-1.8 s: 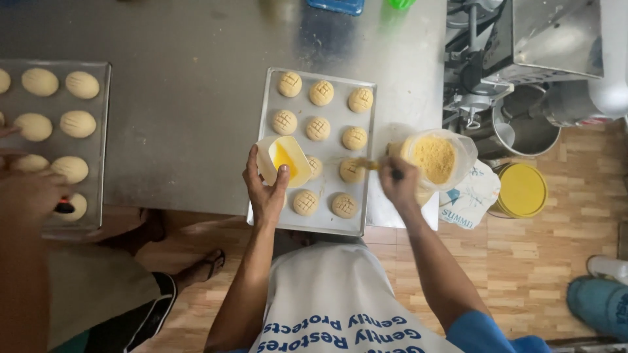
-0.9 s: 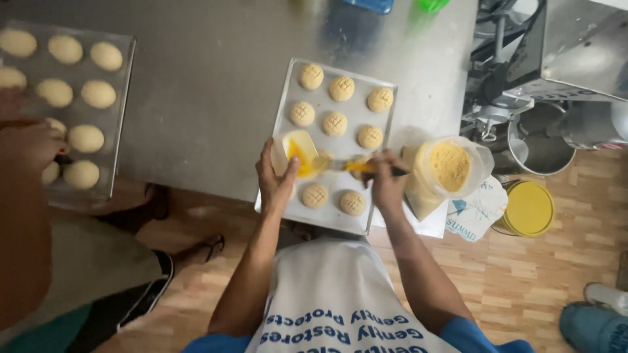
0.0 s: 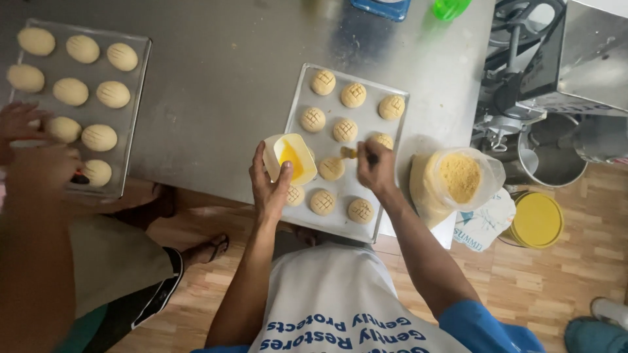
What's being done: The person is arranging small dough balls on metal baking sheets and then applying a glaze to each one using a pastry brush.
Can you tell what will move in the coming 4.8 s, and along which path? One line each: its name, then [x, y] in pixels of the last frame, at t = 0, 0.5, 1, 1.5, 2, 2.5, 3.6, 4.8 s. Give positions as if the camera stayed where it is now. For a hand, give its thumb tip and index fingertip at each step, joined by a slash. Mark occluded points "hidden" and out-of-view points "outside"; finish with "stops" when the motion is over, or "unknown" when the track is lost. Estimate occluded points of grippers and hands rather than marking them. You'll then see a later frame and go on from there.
small white tub of yellow glaze: [290, 160] [282, 162] [278, 165] [261, 164] [249, 170] [249, 173] [273, 179] [253, 196]
yellow-handled pastry brush: [359, 155] [365, 182] [352, 155] [323, 153] [333, 143] [299, 140] [313, 191] [304, 203]
left hand: [288, 164]/[259, 145] [280, 165]/[250, 148] [277, 168]/[247, 152] [260, 167]/[230, 154] [247, 175]/[217, 162] [246, 178]/[216, 166] [279, 186]/[246, 166] [252, 199]/[224, 186]
right hand: [360, 147]/[359, 158] [367, 176]/[368, 190] [349, 151]/[350, 159] [325, 142]/[326, 154] [331, 141]/[328, 147] [297, 140]/[299, 143] [317, 180]/[319, 195] [302, 199]/[304, 203]

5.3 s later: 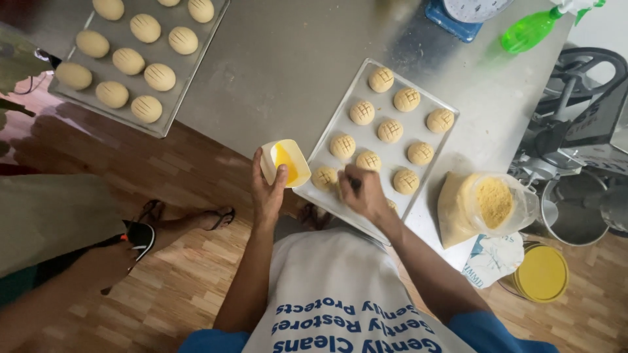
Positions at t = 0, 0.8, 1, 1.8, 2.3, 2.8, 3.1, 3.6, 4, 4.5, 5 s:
small white tub of yellow glaze: [286, 163] [294, 164] [307, 164] [338, 168] [331, 173] [323, 194] [325, 197] [327, 198] [347, 197] [345, 201] [337, 203]
yellow-handled pastry brush: [345, 181] [349, 186] [376, 182] [386, 208] [372, 196] [373, 202] [382, 210] [421, 220] [405, 225] [397, 212] [433, 214]
left hand: [284, 167]/[259, 150] [296, 166]/[268, 149] [311, 171]/[282, 146] [342, 173]/[319, 144] [333, 176]/[305, 150] [325, 201]/[293, 177] [324, 204]/[293, 180] [328, 204]/[298, 180] [348, 201]/[319, 176] [347, 206]/[317, 181] [341, 210]/[309, 185]
right hand: [341, 179]/[343, 184] [361, 178]/[356, 183] [384, 173]/[378, 187] [399, 197]/[394, 210] [370, 189]/[372, 199] [377, 201]/[378, 207] [388, 205]/[387, 215] [430, 206]/[426, 223] [406, 217]/[407, 225] [394, 208]/[393, 209] [436, 207]/[432, 214]

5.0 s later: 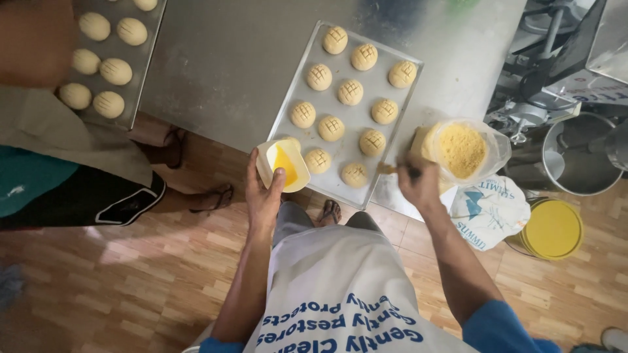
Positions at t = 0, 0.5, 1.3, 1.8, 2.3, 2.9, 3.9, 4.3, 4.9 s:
small white tub of yellow glaze: [284, 165] [300, 163] [295, 162] [294, 161] [344, 126] [408, 0] stops
yellow-handled pastry brush: [397, 170] [394, 160] [379, 177] [392, 162] [364, 137] [425, 5] outside stops
scored dough ball: [364, 56] [364, 56] [364, 56] [364, 56] [364, 56] [364, 56] [359, 63] [373, 54] [417, 142]
scored dough ball: [402, 74] [402, 74] [402, 74] [402, 74] [402, 74] [402, 74] [399, 84] [439, 83] [451, 161]
left hand: [282, 170]/[254, 151] [298, 167]/[269, 145] [294, 167]/[266, 147] [294, 165]/[265, 145] [340, 124]/[322, 100] outside [365, 70]/[374, 59] [382, 63]/[373, 46] [408, 135]/[422, 132]
right hand: [398, 162]/[395, 169] [396, 153]/[392, 163] [378, 174]/[377, 180] [402, 148]/[395, 165] [368, 133]/[376, 123] [415, 127]/[416, 130] [387, 84]/[397, 62] [434, 75]/[441, 69] [447, 175]/[449, 156]

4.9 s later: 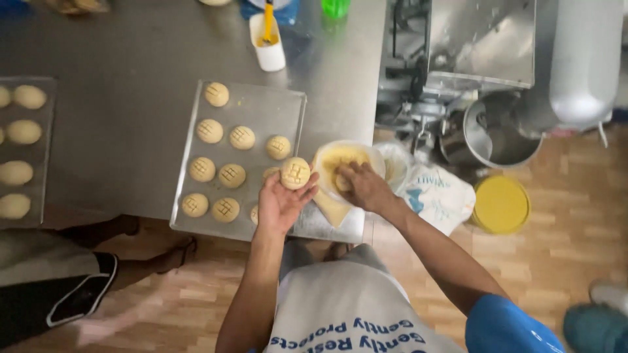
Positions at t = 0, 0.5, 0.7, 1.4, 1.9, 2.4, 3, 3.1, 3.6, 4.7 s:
scored dough ball: [295, 174] [297, 178] [304, 169] [308, 159] [343, 161] [339, 165] [346, 176] [344, 174] [328, 164] [260, 111]
scored dough ball: [344, 179] [347, 162] [335, 171] [341, 161] [372, 158] [403, 165] [408, 162] [407, 160] [381, 148] [280, 112]
left hand: [277, 172]/[296, 164] [292, 179]/[289, 163] [301, 167]/[295, 153] [303, 160]/[297, 144] [351, 175]/[342, 148] [352, 175]/[358, 160] [350, 187]/[354, 169] [350, 183]/[351, 165] [317, 158]/[328, 149] [260, 97]/[261, 98]
right hand: [340, 195]/[338, 176] [347, 176]/[336, 162] [329, 185]/[324, 166] [327, 175]/[325, 160] [371, 163]/[377, 146] [409, 165]/[413, 150] [417, 161]/[418, 146] [418, 158]/[417, 145] [397, 139]/[378, 133] [270, 91]/[276, 100]

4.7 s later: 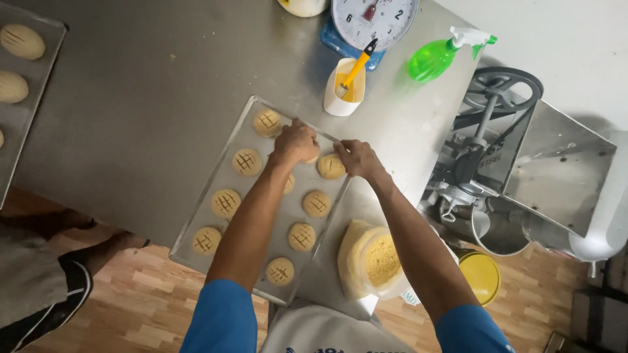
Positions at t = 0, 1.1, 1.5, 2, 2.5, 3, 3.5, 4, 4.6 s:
plastic bag of yellow crumbs: [375, 262] [371, 258] [389, 258] [370, 258] [378, 267] stops
left hand: [315, 142]/[313, 138] [359, 270]/[350, 276] [389, 283]/[388, 287] [360, 278]/[358, 278] [390, 275]/[387, 272] [383, 299]/[389, 265] [310, 286]/[294, 267] [292, 288]/[278, 259] [318, 251]/[299, 233]
right hand: [334, 147]/[333, 153] [399, 255]/[400, 252] [413, 239]/[410, 233] [407, 245]/[404, 243] [398, 264]/[390, 257] [396, 299]/[400, 259] [371, 320]/[363, 299] [302, 230]/[304, 219] [299, 201]/[325, 186]

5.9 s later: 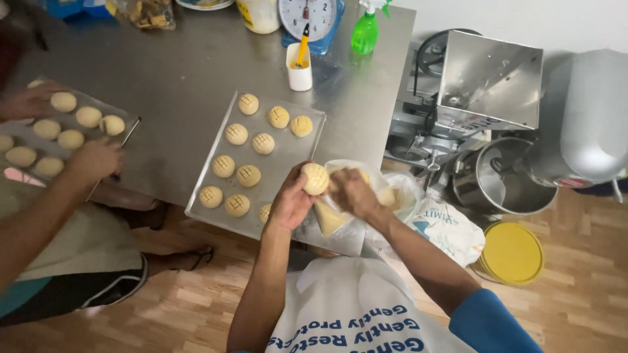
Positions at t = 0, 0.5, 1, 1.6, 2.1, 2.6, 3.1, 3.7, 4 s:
scored dough ball: [343, 184] [351, 179] [379, 171] [388, 166] [386, 167] [349, 157] [285, 158] [285, 158] [277, 152]
scored dough ball: [314, 178] [334, 173] [340, 185] [337, 184] [337, 183] [283, 179] [289, 191] [288, 190] [281, 185]
left hand: [305, 174]/[310, 162] [346, 175]/[331, 159] [355, 198]/[355, 180] [353, 193]/[354, 183] [334, 176]/[337, 170] [279, 171]/[278, 167] [292, 188]/[286, 181] [286, 187]/[282, 178] [272, 182]/[271, 170]
right hand: [334, 197]/[336, 187] [346, 190]/[344, 173] [374, 177]/[377, 161] [383, 171]/[384, 156] [389, 162]/[387, 154] [354, 146]/[346, 142] [278, 151]/[284, 151] stops

